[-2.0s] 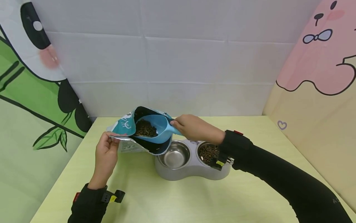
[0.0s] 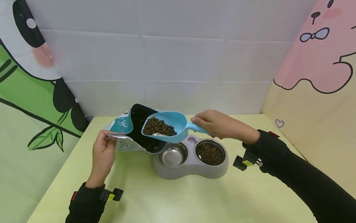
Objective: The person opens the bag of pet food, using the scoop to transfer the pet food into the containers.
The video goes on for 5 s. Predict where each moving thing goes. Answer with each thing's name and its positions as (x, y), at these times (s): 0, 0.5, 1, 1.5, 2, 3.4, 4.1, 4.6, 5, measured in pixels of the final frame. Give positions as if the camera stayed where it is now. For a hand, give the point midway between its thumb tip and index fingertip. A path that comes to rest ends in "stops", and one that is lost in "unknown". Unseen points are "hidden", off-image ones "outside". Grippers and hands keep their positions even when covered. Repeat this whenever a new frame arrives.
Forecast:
blue plastic scoop: (173, 126) (179, 128) (191, 129) (205, 131) (210, 132) (194, 147) (190, 145) (187, 141) (184, 141)
right hand: (189, 126) (196, 127) (207, 128) (220, 130) (221, 132) (200, 142) (198, 140) (197, 139) (194, 138)

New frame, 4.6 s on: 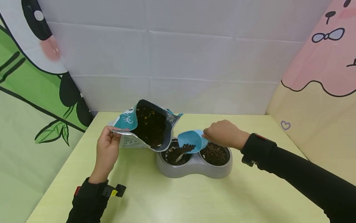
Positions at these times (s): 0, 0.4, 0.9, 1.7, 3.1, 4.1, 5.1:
blue plastic scoop: (194, 141) (190, 140) (192, 138) (205, 114) (209, 103) (190, 120) (171, 123)
right hand: (203, 139) (201, 138) (205, 135) (219, 115) (226, 104) (208, 119) (190, 125)

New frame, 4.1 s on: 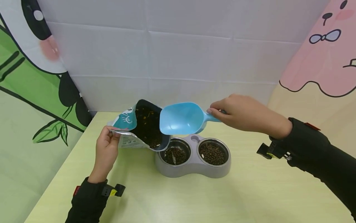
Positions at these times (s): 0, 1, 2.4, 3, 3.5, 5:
blue plastic scoop: (188, 118) (169, 122) hidden hidden (163, 139) (158, 140)
right hand: (206, 117) (188, 124) (163, 122) (161, 128) (158, 129) (154, 131)

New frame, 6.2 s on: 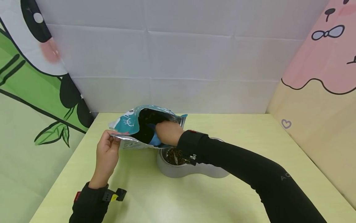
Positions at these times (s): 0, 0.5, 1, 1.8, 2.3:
blue plastic scoop: (155, 138) (153, 134) (150, 130) stops
right hand: (156, 134) (155, 132) (154, 130) (153, 127) (156, 127)

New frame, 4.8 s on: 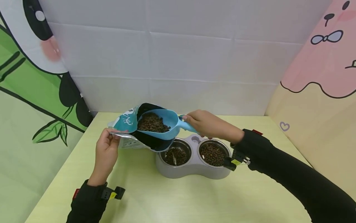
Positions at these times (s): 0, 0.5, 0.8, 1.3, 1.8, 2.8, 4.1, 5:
blue plastic scoop: (165, 124) (167, 123) (169, 124) (175, 124) (181, 123) (208, 119) (211, 139) (205, 144)
right hand: (180, 123) (182, 120) (186, 121) (191, 121) (198, 121) (224, 119) (222, 138) (216, 143)

